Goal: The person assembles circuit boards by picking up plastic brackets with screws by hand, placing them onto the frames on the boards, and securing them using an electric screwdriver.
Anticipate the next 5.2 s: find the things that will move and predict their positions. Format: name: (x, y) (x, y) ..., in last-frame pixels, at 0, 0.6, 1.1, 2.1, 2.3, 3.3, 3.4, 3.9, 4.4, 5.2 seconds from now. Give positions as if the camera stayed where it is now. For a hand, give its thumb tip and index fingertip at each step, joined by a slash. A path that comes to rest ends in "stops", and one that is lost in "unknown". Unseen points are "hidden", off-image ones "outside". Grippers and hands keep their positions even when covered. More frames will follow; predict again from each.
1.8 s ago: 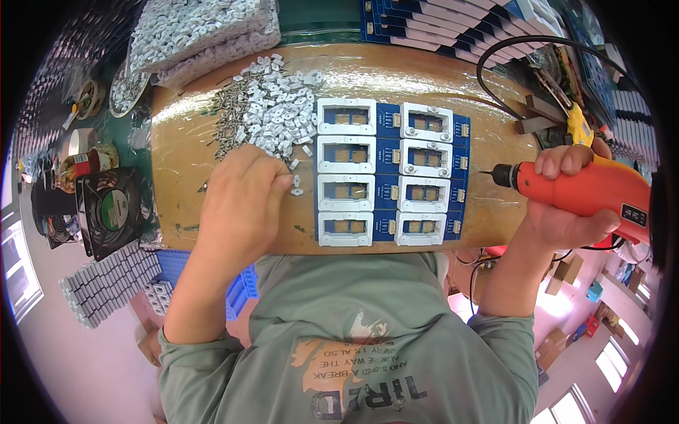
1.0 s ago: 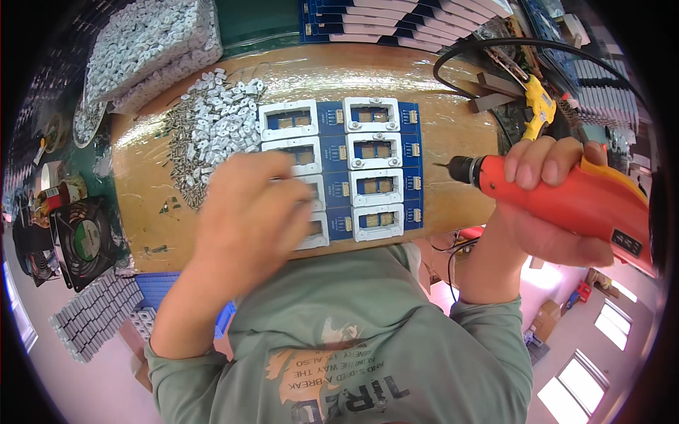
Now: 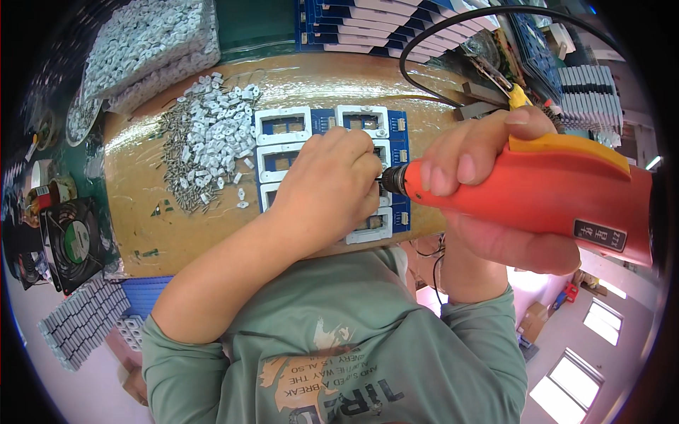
red electric screwdriver: (525, 193) (527, 198) (542, 181) (529, 175) (529, 179) (518, 242) (514, 241) (504, 255) (496, 267) (536, 184)
left hand: (367, 185)/(368, 177) (372, 185)/(370, 176) (297, 184)/(294, 174) (238, 214)/(235, 206) (242, 211)/(240, 203) (346, 211)/(349, 204) (347, 212)/(350, 204) (350, 213)/(349, 206) (355, 216)/(353, 207) (240, 182)/(233, 178)
right hand: (571, 288)/(514, 95) (545, 308)/(483, 107) (577, 258)/(547, 120) (571, 232)/(533, 119) (571, 236)/(531, 120) (544, 344)/(534, 159) (540, 346)/(523, 155) (520, 360)/(478, 162) (480, 374)/(447, 216) (567, 243)/(539, 132)

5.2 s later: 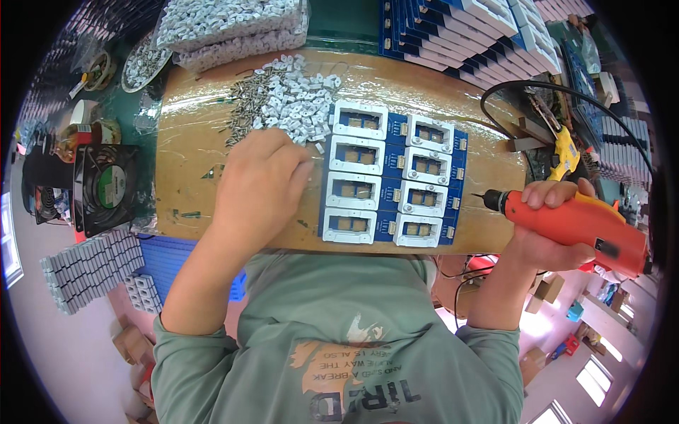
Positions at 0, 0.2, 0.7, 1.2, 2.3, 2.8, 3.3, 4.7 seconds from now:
red electric screwdriver: (571, 223) (567, 218) (566, 214) (567, 215) (565, 216) (572, 223) (574, 265) (553, 274)
left hand: (303, 165)/(297, 159) (282, 171)/(282, 164) (287, 179)/(291, 171) (280, 182)/(281, 171) (287, 177)/(287, 172) (286, 188)/(293, 179) (367, 213)/(375, 205) (434, 222)/(432, 219)
right hand: (588, 280)/(581, 175) (593, 275)/(582, 175) (593, 274)/(580, 169) (593, 275)/(582, 171) (591, 278)/(581, 169) (589, 282)/(582, 172) (577, 352)/(597, 226) (535, 369)/(557, 223)

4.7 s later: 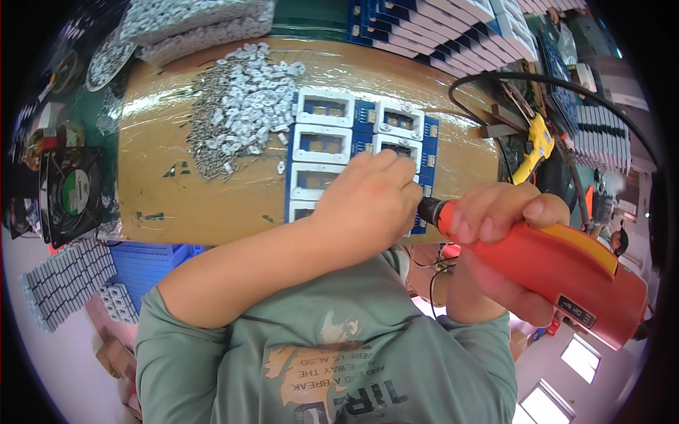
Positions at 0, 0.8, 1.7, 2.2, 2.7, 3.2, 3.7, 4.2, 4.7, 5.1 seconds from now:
red electric screwdriver: (538, 258) (547, 215) (547, 220) (552, 228) (543, 269) (540, 268) (531, 288) (545, 262) (544, 217) (543, 214)
small white plastic bracket: (281, 167) (260, 163) hidden hidden hidden hidden hidden hidden hidden hidden
left hand: (405, 211)/(402, 207) (251, 170)/(247, 164) (271, 182)/(278, 170) (256, 172)/(257, 160) (381, 217)/(394, 211) (380, 216)/(394, 208) (386, 219)/(389, 216) (393, 219)/(393, 212) (264, 170)/(267, 159) (251, 185)/(256, 173)
right hand: (526, 355)/(540, 205) (572, 269)/(560, 165) (565, 283)/(557, 170) (563, 291)/(558, 174) (542, 360)/(570, 226) (528, 371)/(543, 222) (499, 383)/(514, 241) (543, 350)/(564, 199) (567, 271)/(558, 167) (569, 269)/(558, 165)

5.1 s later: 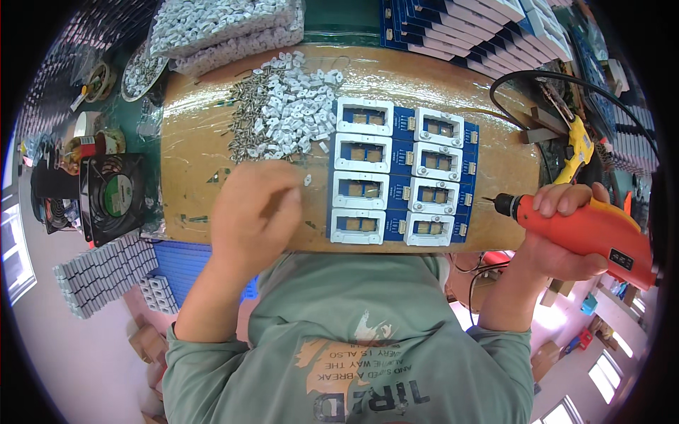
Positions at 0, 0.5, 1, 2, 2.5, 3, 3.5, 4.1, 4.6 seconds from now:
red electric screwdriver: (581, 230) (580, 230) (580, 232) (587, 276) (563, 316) (546, 334) (542, 330) (589, 243) (583, 242)
left hand: (294, 192)/(299, 181) (300, 188)/(299, 179) (305, 189)/(304, 181) (333, 205)/(338, 196) (427, 248)/(442, 241) (429, 250)/(443, 240) (436, 253)/(439, 250) (271, 182)/(264, 177) (294, 188)/(297, 179)
right hand: (601, 290)/(598, 177) (600, 292)/(599, 178) (599, 300)/(599, 178) (591, 358)/(618, 226) (543, 405)/(586, 293) (506, 420)/(546, 321) (502, 412)/(548, 299) (600, 313)/(609, 193) (595, 307)/(598, 184)

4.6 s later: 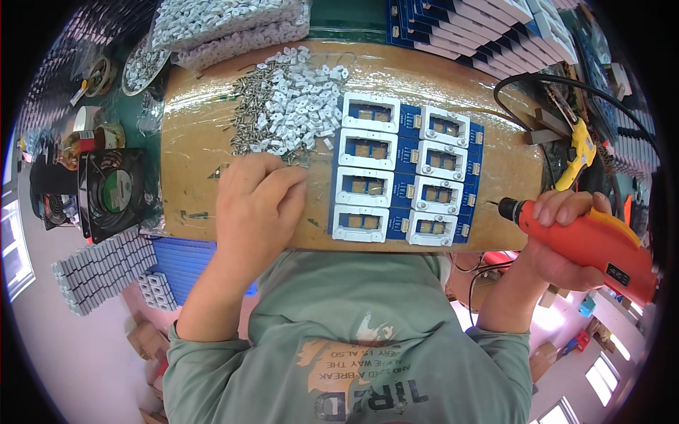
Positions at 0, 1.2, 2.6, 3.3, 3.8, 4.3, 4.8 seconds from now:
red electric screwdriver: (584, 242) (579, 238) (542, 316) (543, 313) (539, 316) (523, 336) (572, 285)
left hand: (296, 185)/(299, 176) (292, 193)/(291, 185) (401, 244)/(413, 237) (404, 243)/(415, 236) (405, 243)/(416, 235) (413, 248)/(409, 246) (386, 215)/(391, 201)
right hand: (594, 307)/(599, 185) (595, 307)/(598, 181) (521, 418)/(568, 299) (526, 411)/(563, 280) (522, 415)/(556, 289) (480, 419)/(505, 313) (562, 381)/(608, 250)

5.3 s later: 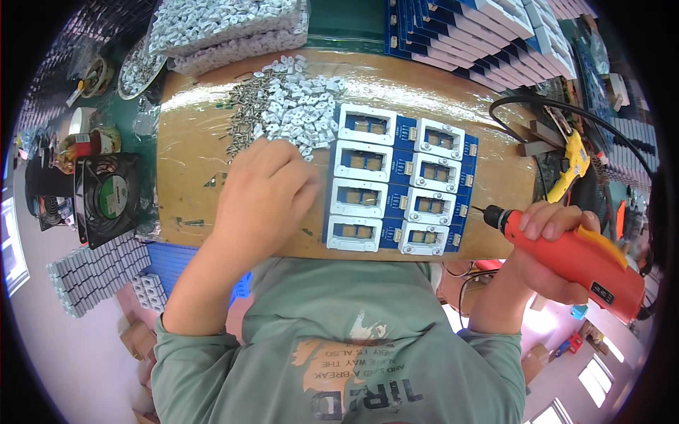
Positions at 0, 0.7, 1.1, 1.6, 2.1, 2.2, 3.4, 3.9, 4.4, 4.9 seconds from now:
red electric screwdriver: (568, 254) (569, 252) (571, 251) (569, 255) (567, 255) (568, 253) (469, 371) (487, 364) (509, 346) (548, 264)
blue circuit board panel with white frames: (399, 182) (399, 182) (399, 182) (399, 182) (399, 182) (399, 182) (399, 182) (399, 182) (414, 185) (423, 178)
left hand: (309, 184)/(307, 179) (292, 190)/(298, 179) (301, 199)/(308, 187) (304, 196)/(303, 187) (301, 193)/(302, 185) (302, 192)/(304, 182) (369, 251)/(366, 251) (377, 255)/(375, 251) (377, 254)/(383, 244) (342, 216)/(344, 205)
right hand: (574, 321)/(593, 204) (575, 322)/(594, 204) (577, 322)/(594, 202) (570, 327)/(590, 206) (570, 326)/(589, 199) (572, 329)/(590, 202) outside/(440, 351) outside/(445, 340) (481, 423)/(507, 311) (544, 346)/(547, 179)

